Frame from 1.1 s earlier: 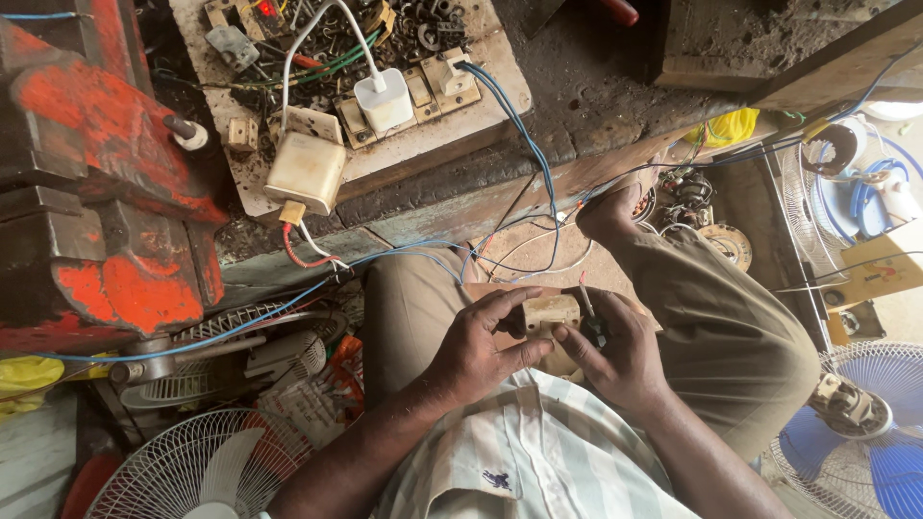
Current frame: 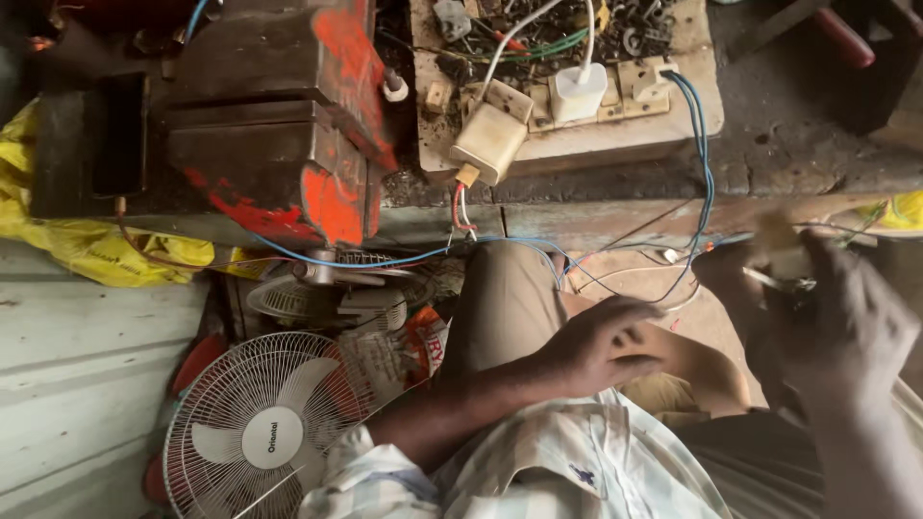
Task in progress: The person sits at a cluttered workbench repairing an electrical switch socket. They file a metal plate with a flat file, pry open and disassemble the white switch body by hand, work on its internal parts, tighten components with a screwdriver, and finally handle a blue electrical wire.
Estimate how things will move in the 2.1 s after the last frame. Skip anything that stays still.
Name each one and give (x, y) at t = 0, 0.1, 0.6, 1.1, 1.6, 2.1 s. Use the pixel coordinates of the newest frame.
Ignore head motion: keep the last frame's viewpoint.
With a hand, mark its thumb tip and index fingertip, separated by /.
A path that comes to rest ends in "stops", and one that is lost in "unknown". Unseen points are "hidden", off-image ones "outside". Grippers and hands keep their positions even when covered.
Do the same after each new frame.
white switch socket body: (780, 245) (806, 189) (793, 157) (781, 126) stops
blue electrical wire: (372, 265) (372, 265) (372, 265) (372, 265) (372, 265) (324, 281)
green-handled screwdriver: (779, 283) hidden hidden hidden hidden (746, 7)
left hand: (655, 373)/(656, 312) (629, 369)/(629, 321) (516, 327)/(509, 307) (373, 312)/(369, 298) (190, 198)/(212, 203) (187, 227)/(173, 210)
right hand: (765, 272)/(813, 237) (791, 218)/(842, 180) (700, 229)/(717, 204) (829, 214)/(848, 180) outside (640, 290)/(631, 270)

